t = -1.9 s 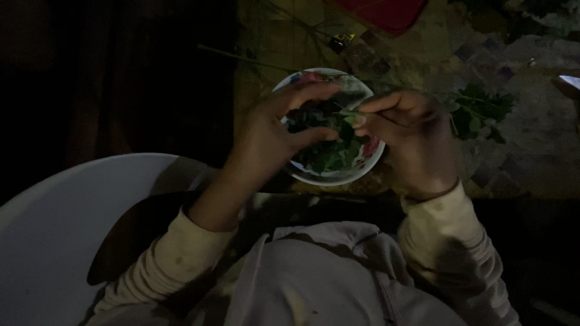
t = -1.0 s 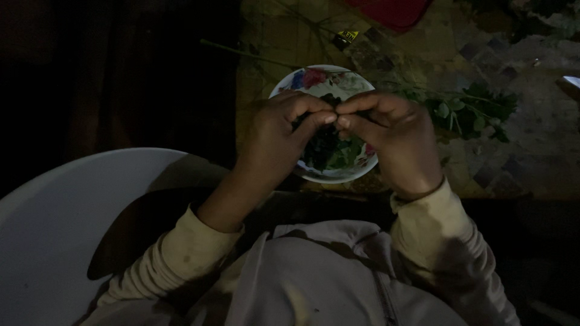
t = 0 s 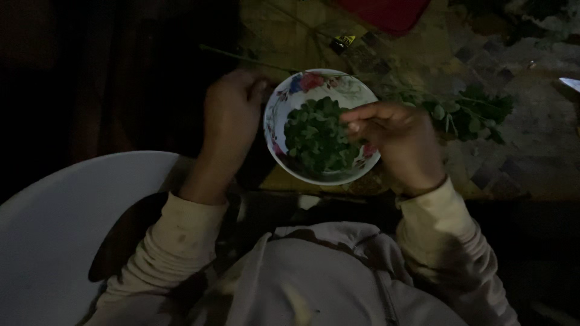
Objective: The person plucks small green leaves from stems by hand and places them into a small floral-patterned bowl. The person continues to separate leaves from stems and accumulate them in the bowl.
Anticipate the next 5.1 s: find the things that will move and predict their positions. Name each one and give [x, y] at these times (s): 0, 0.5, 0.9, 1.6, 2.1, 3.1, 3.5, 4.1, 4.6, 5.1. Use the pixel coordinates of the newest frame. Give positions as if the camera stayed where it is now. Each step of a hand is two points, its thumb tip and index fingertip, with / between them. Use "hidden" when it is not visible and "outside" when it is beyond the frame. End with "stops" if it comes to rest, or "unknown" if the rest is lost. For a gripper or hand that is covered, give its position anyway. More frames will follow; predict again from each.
left hand: [265, 80]/[262, 72] [349, 137]/[351, 109] [334, 118]/[333, 108] [332, 114]/[332, 94] [335, 118]/[330, 115] [317, 127]/[324, 103] [286, 93]/[292, 80] [302, 124]/[303, 110] [318, 118]/[318, 114] [317, 115]/[316, 112]
right hand: [356, 120]/[348, 114] [350, 120]/[358, 88] [355, 121]/[352, 102] [364, 111]/[362, 114] [359, 117]/[358, 113] [391, 90]/[352, 83] [350, 125]/[344, 115] [323, 132]/[322, 124] [330, 125]/[336, 118] [345, 119]/[347, 106]

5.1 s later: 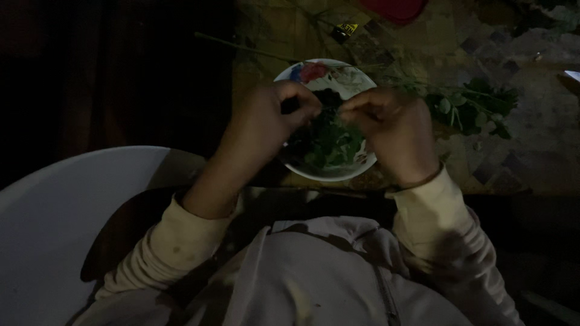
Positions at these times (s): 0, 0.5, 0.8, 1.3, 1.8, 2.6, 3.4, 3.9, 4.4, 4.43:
leafy green branch: [460, 104] [460, 104] [460, 104] [460, 104] [460, 104] [441, 32] [443, 46] [489, 67] [481, 48] [481, 48]
left hand: [316, 110]/[315, 108] [319, 115]/[327, 113] [315, 114]/[311, 110] [315, 90]/[317, 75] [386, 72]/[393, 62] [352, 2]/outside [356, 42]/[346, 65] [370, 58]/[364, 50] [367, 48]/[363, 50] [367, 50]/[363, 52]
right hand: [344, 114]/[346, 102] [340, 120]/[342, 105] [378, 112]/[378, 107] [407, 164]/[406, 155] [399, 143]/[398, 125] [405, 105]/[396, 80] [368, 70]/[368, 74] [390, 64]/[376, 84] [383, 66]/[373, 71] [384, 67]/[374, 70]

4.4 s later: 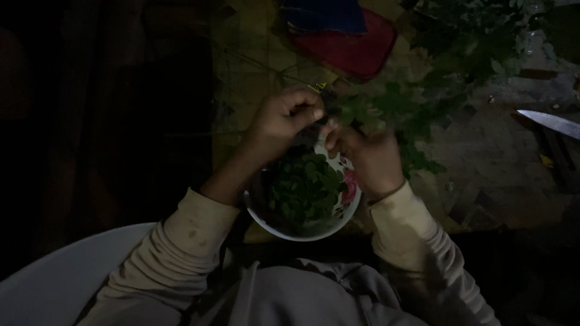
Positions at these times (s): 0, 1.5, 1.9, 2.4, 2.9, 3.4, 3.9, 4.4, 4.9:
leafy green branch: [394, 104] [368, 103] [361, 100] [365, 94] [367, 95] [386, 86] [385, 110] stops
small green leafy sprig: hidden hidden hidden hidden hidden hidden [351, 139] [365, 144] hidden
left hand: [322, 110]/[320, 112] [321, 105]/[320, 98] [317, 107]/[318, 104] [318, 108]/[321, 99] [321, 108]/[323, 103] [317, 100]/[316, 93] [326, 141]/[328, 115] [332, 151]/[327, 145] [389, 204]/[376, 194]
right hand: [334, 122]/[329, 124] [481, 106]/[417, 122] [357, 129]/[378, 110] [331, 110]/[346, 100] [332, 109]/[338, 106] [370, 109]/[377, 92] [357, 141]/[357, 144] [355, 151]/[354, 152] [383, 148]/[385, 141]

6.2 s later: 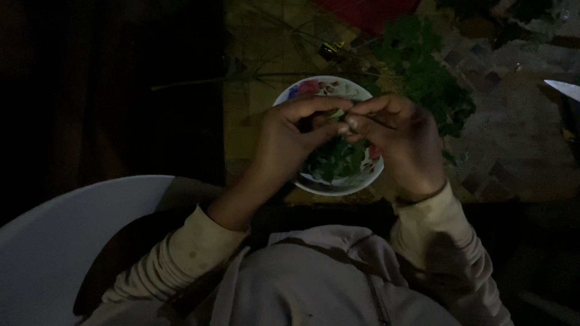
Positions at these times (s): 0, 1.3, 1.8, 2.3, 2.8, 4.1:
small green leafy sprig: [341, 116] [348, 123] [367, 121] [357, 124] [349, 123] [344, 115]
left hand: [343, 127]/[345, 106] [340, 118]/[338, 119] [297, 91]/[293, 93] [296, 87]/[288, 72] [354, 136]/[354, 112] [337, 117]/[335, 116]
right hand: [358, 120]/[358, 116] [361, 125]/[356, 122] [383, 118]/[371, 113] [372, 123]/[360, 99] [360, 118]/[368, 88] [355, 118]/[357, 112]

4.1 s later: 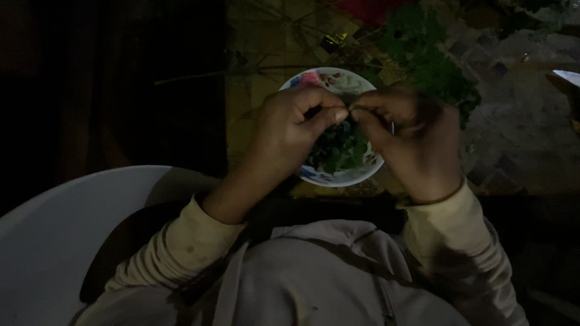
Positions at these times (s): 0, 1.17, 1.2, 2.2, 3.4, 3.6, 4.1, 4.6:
leafy green branch: [428, 56] [428, 56] [428, 56] [445, 79] [444, 74] [444, 64] [459, 70] [453, 69]
left hand: [342, 113]/[341, 111] [335, 64]/[339, 62] [339, 63]/[347, 57] [375, 64]/[371, 66] [373, 59]/[371, 60] [369, 53]/[370, 59] [371, 58]/[368, 60] [369, 54]/[373, 54]
right hand: [361, 114]/[363, 108] [371, 126]/[365, 120] [370, 125]/[365, 120] [575, 33]/[545, 40] [444, 78]/[430, 68] [372, 97]/[392, 71] [394, 58]/[385, 75] [389, 64]/[381, 67]

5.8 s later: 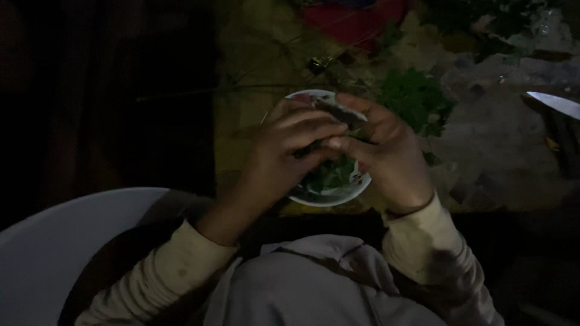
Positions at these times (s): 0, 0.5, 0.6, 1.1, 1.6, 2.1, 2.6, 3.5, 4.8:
small green leafy sprig: [346, 131] [332, 130] [330, 131] [339, 131] [338, 135] [341, 130] [341, 133] [330, 122] [330, 136]
left hand: [338, 156]/[344, 126] [323, 137]/[328, 121] [328, 140]/[330, 122] [319, 132]/[321, 123] [333, 142]/[335, 123] [326, 133]/[328, 123] [337, 147]/[340, 113] [319, 125]/[317, 123] [327, 138]/[323, 130]
right hand: [336, 135]/[344, 116] [349, 131]/[345, 123] [347, 132]/[344, 125] [360, 132]/[359, 126] [353, 137]/[351, 129] [357, 132]/[357, 127] [358, 130]/[358, 125] [355, 115]/[348, 120] [339, 134]/[340, 133]

